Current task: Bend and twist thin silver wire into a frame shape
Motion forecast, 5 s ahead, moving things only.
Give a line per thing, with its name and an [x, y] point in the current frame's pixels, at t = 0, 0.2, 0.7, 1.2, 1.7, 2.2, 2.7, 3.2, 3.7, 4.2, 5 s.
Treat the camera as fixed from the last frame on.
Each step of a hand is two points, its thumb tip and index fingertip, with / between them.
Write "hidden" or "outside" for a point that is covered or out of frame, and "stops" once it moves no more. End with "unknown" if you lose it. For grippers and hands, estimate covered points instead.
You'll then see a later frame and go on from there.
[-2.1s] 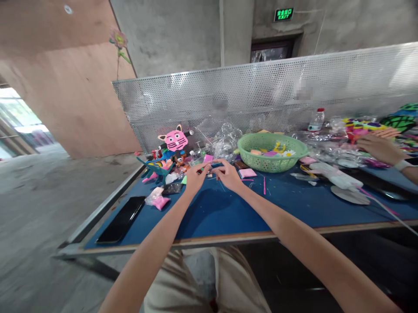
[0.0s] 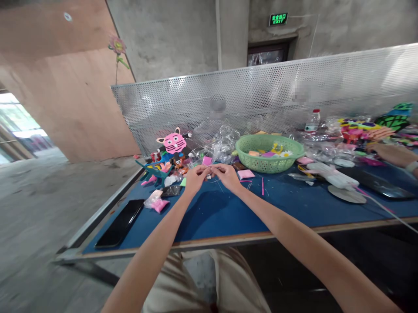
thin silver wire frame: [211, 173] [213, 173] [215, 172] [215, 175] [214, 175] [214, 174] [213, 175] [212, 174] [211, 172] [207, 172] [217, 181]
left hand: [210, 169]/[210, 170] [211, 170]/[212, 170] [213, 169]/[214, 175] [214, 169]/[210, 179] [214, 172]/[208, 179] [214, 174]/[211, 179] [213, 176]/[211, 180] [212, 172]/[209, 177] [213, 173]/[212, 174] [204, 166]/[200, 168] [216, 178]/[216, 185]
right hand: [211, 168]/[208, 168] [212, 167]/[210, 169] [217, 166]/[215, 168] [214, 170]/[213, 170] [215, 170]/[212, 171] [214, 171]/[211, 171] [214, 172]/[211, 173] [213, 171]/[212, 173] [213, 172]/[212, 173] [210, 175]/[207, 166] [216, 172]/[216, 174]

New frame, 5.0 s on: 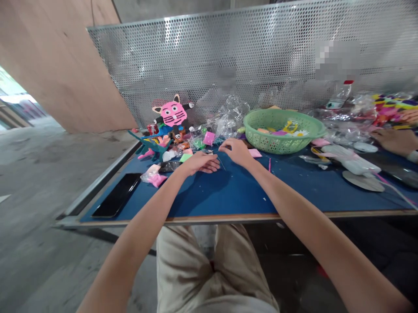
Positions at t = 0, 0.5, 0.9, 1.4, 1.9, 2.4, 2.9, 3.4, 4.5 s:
left hand: [219, 155]/[218, 163] [216, 157]/[219, 150] [217, 158]/[219, 151] [216, 161]/[218, 155] [216, 162]/[218, 160] [213, 161]/[217, 160] [212, 156]/[213, 156] [211, 156]/[214, 156] [212, 157]/[216, 153]
right hand: [219, 148]/[219, 151] [219, 149]/[222, 152] [219, 153]/[221, 154] [218, 157]/[218, 158] [218, 162]/[218, 162] [218, 161]/[217, 162] [215, 162]/[215, 158] [215, 161]/[215, 159] [216, 156]/[214, 157]

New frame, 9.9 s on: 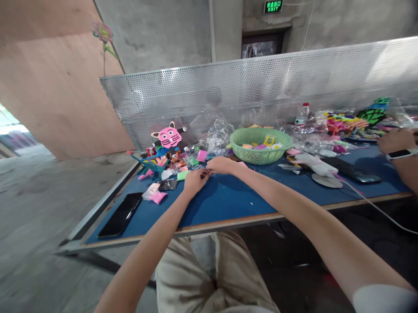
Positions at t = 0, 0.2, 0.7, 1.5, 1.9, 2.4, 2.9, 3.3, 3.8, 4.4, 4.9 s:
left hand: [208, 175]/[208, 174] [208, 176]/[209, 176] [208, 180]/[209, 180] [204, 173]/[206, 174] [206, 171]/[207, 171] [206, 171]/[208, 171] [208, 173]/[209, 165] [209, 176]/[209, 171] [207, 169]/[206, 167] [203, 163]/[203, 162] [201, 162]/[201, 162]
right hand: [210, 173]/[211, 173] [211, 172]/[212, 173] [211, 171]/[212, 171] [210, 175]/[210, 173] [209, 174]/[208, 173] [213, 171]/[208, 169] [214, 164]/[211, 167] [214, 167]/[209, 169] [213, 167]/[208, 168] [209, 166]/[205, 167] [207, 169]/[203, 171]

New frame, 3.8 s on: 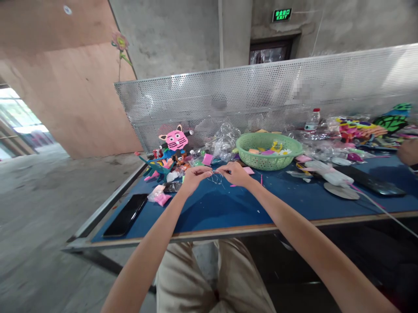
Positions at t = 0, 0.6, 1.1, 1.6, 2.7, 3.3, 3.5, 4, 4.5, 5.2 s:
left hand: [212, 174]/[212, 171] [209, 167]/[209, 166] [207, 166]/[207, 166] [206, 165]/[207, 164] [201, 159]/[208, 162] [213, 171]/[210, 166] [212, 169]/[208, 167] [209, 171]/[208, 167] stops
right hand: [219, 171]/[214, 172] [215, 170]/[210, 171] [213, 173]/[208, 175] [210, 174]/[208, 177] [214, 165]/[212, 168] stops

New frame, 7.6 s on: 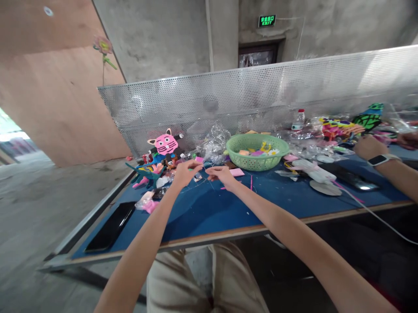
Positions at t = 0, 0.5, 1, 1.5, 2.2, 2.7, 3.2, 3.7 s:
left hand: [202, 167]/[202, 165] [199, 174]/[202, 168] [203, 177]/[204, 168] [204, 170]/[202, 169] [200, 173]/[205, 172] [199, 173]/[201, 172] [199, 168]/[197, 168] [193, 163]/[200, 167]

